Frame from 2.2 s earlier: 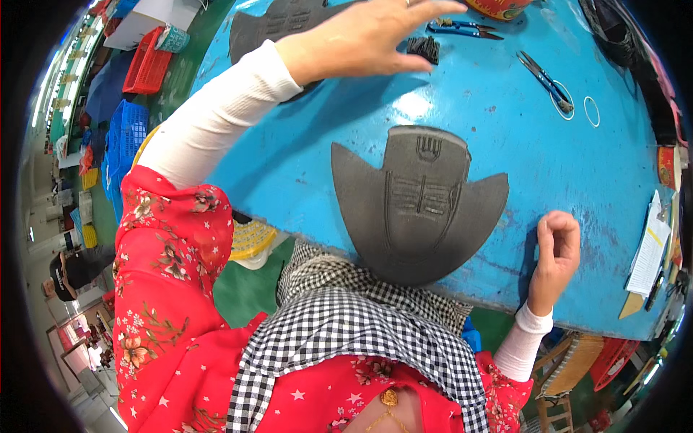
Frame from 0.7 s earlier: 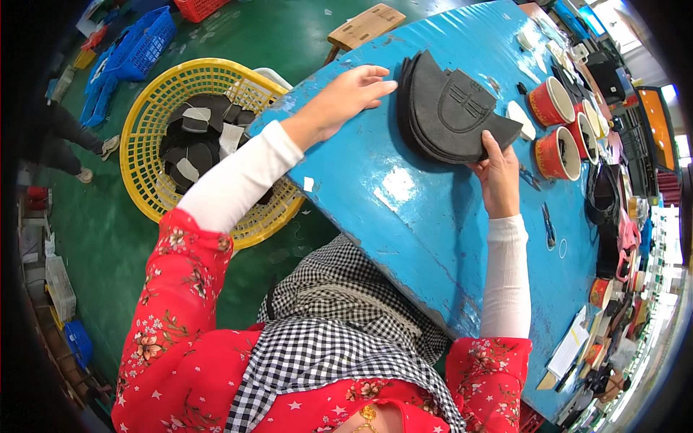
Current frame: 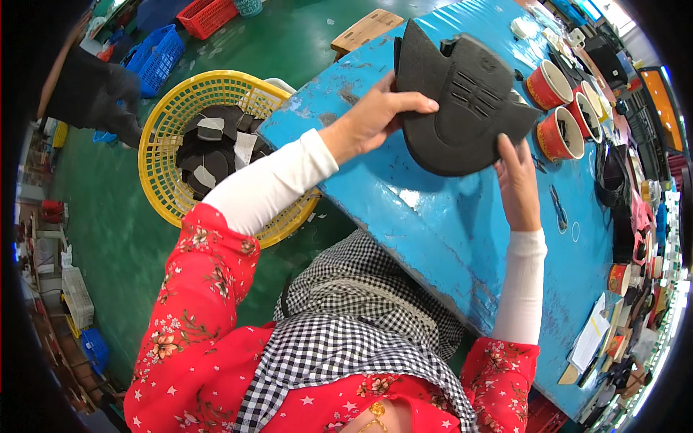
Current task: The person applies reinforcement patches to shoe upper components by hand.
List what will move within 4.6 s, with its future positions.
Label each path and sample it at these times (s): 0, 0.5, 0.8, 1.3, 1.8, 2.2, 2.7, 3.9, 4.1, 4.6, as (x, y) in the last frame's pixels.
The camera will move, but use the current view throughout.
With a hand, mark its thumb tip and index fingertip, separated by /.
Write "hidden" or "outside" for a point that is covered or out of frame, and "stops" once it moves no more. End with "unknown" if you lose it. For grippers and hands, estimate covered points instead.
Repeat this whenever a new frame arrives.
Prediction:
black shoe upper piece: (463, 105) (525, 281) (555, 306) (541, 310) (553, 277) (541, 284) (549, 283) (469, 235) stops
stack of black shoe uppers: (457, 108) (537, 263) (565, 299) (547, 310) (557, 285) (545, 292) hidden (538, 289) stops
bunch of white patches: (521, 108) (521, 108) (521, 108) (521, 108) (521, 108) (521, 108) (521, 108) (511, 82) (529, 177) (448, 319)
white reinforcement patch: hidden hidden hidden hidden hidden hidden hidden hidden (548, 221) (528, 217)
left hand: (434, 107)/(437, 81) (486, 286)/(528, 241) (542, 315)/(549, 277) (562, 302)/(585, 244) (556, 264)/(551, 238) (534, 275)/(544, 233) (543, 261)/(552, 232) (512, 86)/(514, 64) (525, 166)/(526, 164) (464, 299)/(473, 300)
right hand: (505, 136)/(505, 119) (517, 306)/(539, 287) (566, 327)/(573, 303) (552, 302)/(539, 262) (589, 279)/(585, 257) (551, 306)/(569, 286) (585, 345)/(578, 346) (490, 329)/(493, 331) (496, 326)/(498, 328) (534, 210)/(544, 205)

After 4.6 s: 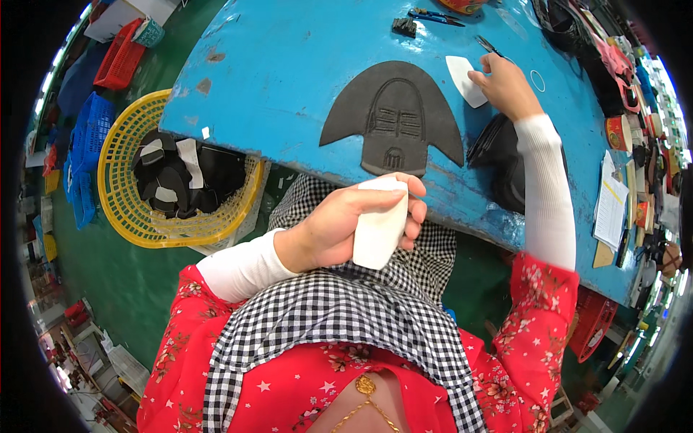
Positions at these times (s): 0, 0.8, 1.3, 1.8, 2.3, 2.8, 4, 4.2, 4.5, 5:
bunch of white patches: (380, 224) (369, 217) (372, 232) (372, 221) (373, 231) (368, 225) (321, 186) (258, 155) (272, 134) (355, 121)
white reinforcement patch: (467, 81) (375, 210) (383, 241) (405, 214) (408, 212) (411, 212) (402, 230) (398, 233) (416, 215) (410, 142)
translucent patch backing film: hidden hidden hidden hidden hidden hidden (364, 222) (322, 171) (284, 179) hidden
left hand: (402, 195)/(420, 192) (364, 153)/(419, 156) (394, 200)/(422, 175) (395, 237)/(393, 233) (391, 235)/(398, 228) (387, 242)/(391, 239) (355, 202)/(351, 204) (284, 153)/(284, 156) (302, 141)/(297, 133) (369, 131)/(356, 130)
right hand: (473, 72)/(485, 65) (391, 227)/(389, 204) (397, 221)/(397, 212) (410, 232)/(414, 224) (416, 233)/(416, 222) (421, 230)/(418, 221) (432, 252)/(435, 240) (442, 258)/(443, 263) (442, 201)/(454, 193) (435, 140)/(452, 119)

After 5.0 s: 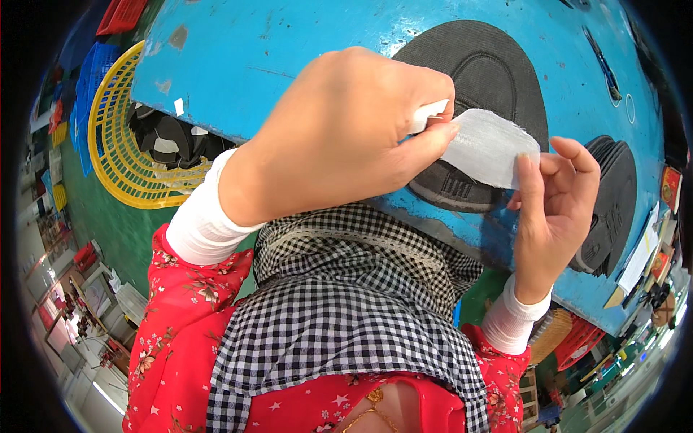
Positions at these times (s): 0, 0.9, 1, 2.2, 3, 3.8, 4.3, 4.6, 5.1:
black shoe upper piece: (616, 202) (616, 202) (616, 202) (620, 174) (630, 174) (480, 116) (474, 126) stops
bunch of white patches: (429, 115) (375, 112) (375, 113) (341, 71) (329, 68) (309, 77) (426, 190) (430, 194) (405, 236)
white reinforcement patch: (489, 148) (479, 126) (464, 121) (464, 121) (464, 121) hidden hidden hidden hidden
white reinforcement patch: hidden hidden hidden hidden hidden hidden (430, 274) (450, 259) (479, 237)
left hand: (441, 124)/(421, 118) (388, 97)/(417, 55) (386, 94)/(419, 55) (370, 86)/(393, 37) (362, 84)/(387, 40) (376, 90)/(386, 40) (485, 231)/(507, 168) (485, 218)/(499, 166) (457, 276)/(444, 261)
right hand: (524, 159)/(553, 139) (388, 212)/(446, 116) (361, 210)/(416, 95) (598, 222)/(618, 215) (642, 218)/(650, 225) (540, 162)/(575, 131) (418, 262)/(457, 228) (417, 255)/(442, 235) (489, 254)/(508, 237)

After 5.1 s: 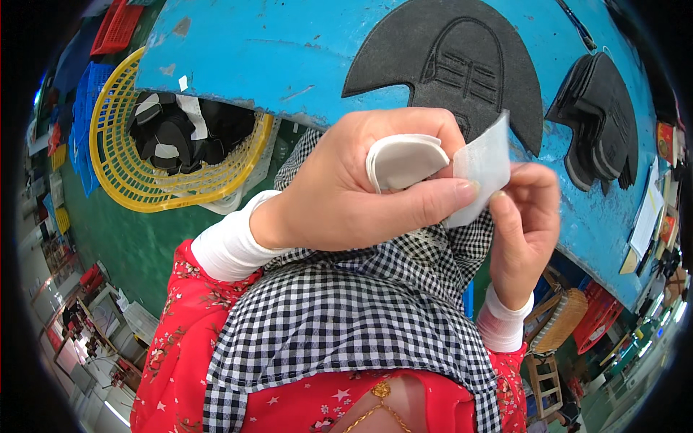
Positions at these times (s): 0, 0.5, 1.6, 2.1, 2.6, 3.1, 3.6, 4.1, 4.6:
bunch of white patches: (404, 161) (441, 231) (456, 239) (442, 218) (430, 202) (430, 197) (419, 227) (423, 180) (380, 145)
white reinforcement patch: (481, 168) (483, 166) (460, 156) (480, 166) (496, 196) (488, 189) (452, 255) (522, 251) (459, 208)
left hand: (465, 195)/(448, 187) (457, 216)/(462, 208) (439, 209)/(453, 202) (450, 205)/(459, 206) (448, 214)/(460, 214) (456, 207)/(460, 212) (443, 224)/(484, 197) (478, 229)/(477, 208) (443, 154)/(447, 144)
right hand: (495, 194)/(512, 176) (494, 214)/(498, 204) (491, 209)/(490, 198) (489, 207)/(486, 197) (496, 210)/(493, 213) (490, 238)/(501, 206) (493, 209)/(504, 193) (464, 242)/(479, 215) (478, 263)/(487, 260)

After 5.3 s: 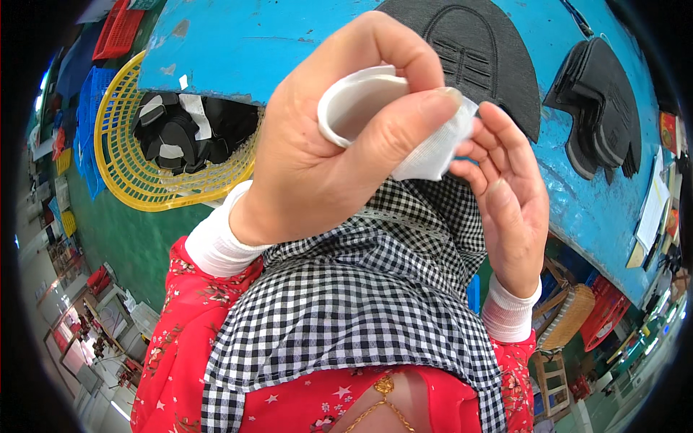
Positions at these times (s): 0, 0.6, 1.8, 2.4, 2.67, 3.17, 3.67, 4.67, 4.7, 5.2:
black shoe upper piece: (607, 103) (607, 103) (607, 103) (607, 103) (607, 103) (607, 103) (607, 103) (606, 109) (605, 108) (646, 123)
bunch of white patches: (357, 103) (341, 126) (399, 182) (354, 121) (396, 62) (407, 53) (359, 50) (354, 51) stops
white reinforcement patch: (439, 141) (454, 147) (460, 143) (458, 154) (476, 90) (467, 74) (456, 73) stops
left hand: (426, 77)/(411, 69) (412, 116)/(396, 108) (461, 208)/(477, 186) (412, 134)/(404, 133) (422, 63)/(403, 62) (423, 53)/(404, 51) (387, 47)/(391, 13) (387, 50)/(391, 12) (388, 50)/(393, 12) (385, 43)/(394, 11)
right hand: (488, 184)/(480, 108) (514, 151)/(515, 147) (523, 166)/(522, 157) (500, 169)/(501, 157) (514, 107)/(520, 121) (500, 90)/(513, 103) (473, 125)/(490, 72) (633, 136)/(641, 129) (631, 138)/(637, 131) (660, 172)/(672, 166)

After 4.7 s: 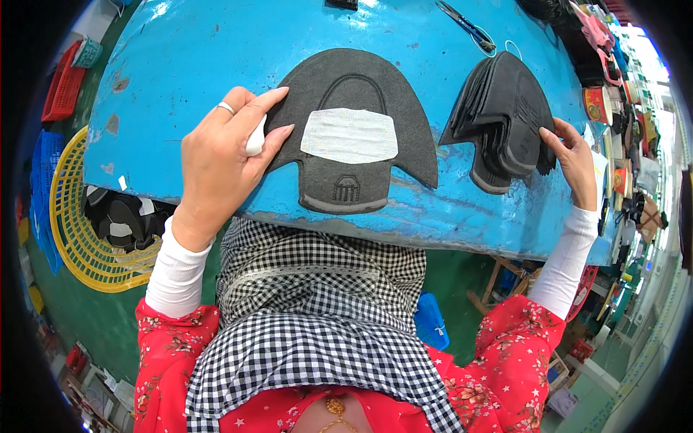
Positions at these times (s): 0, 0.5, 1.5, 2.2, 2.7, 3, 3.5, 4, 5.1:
black shoe upper piece: (516, 110) (560, 114) (353, 121) stops
bunch of white patches: (257, 136) (254, 135) (312, 223) (291, 205) (336, 266) (347, 276) (339, 268) (338, 272) (312, 236)
white reinforcement patch: hidden hidden (321, 260) (390, 249) (372, 217) (361, 213) (366, 216) (365, 220) (370, 250)
left hand: (286, 128)/(285, 90) (282, 122)/(284, 90) (340, 214)/(367, 154) (319, 209)/(343, 193) (357, 267)/(358, 264) (353, 258)/(358, 255) (350, 258)/(353, 258) (346, 260)/(351, 258) (361, 245)/(355, 254)
right hand: (548, 130)/(556, 119) (584, 153)/(598, 142) (320, 237)/(332, 211) (401, 228)/(402, 219) (384, 248)/(388, 242) (387, 247)/(391, 240) (384, 251)/(381, 243) (382, 258)/(380, 250) (398, 252)/(396, 244)

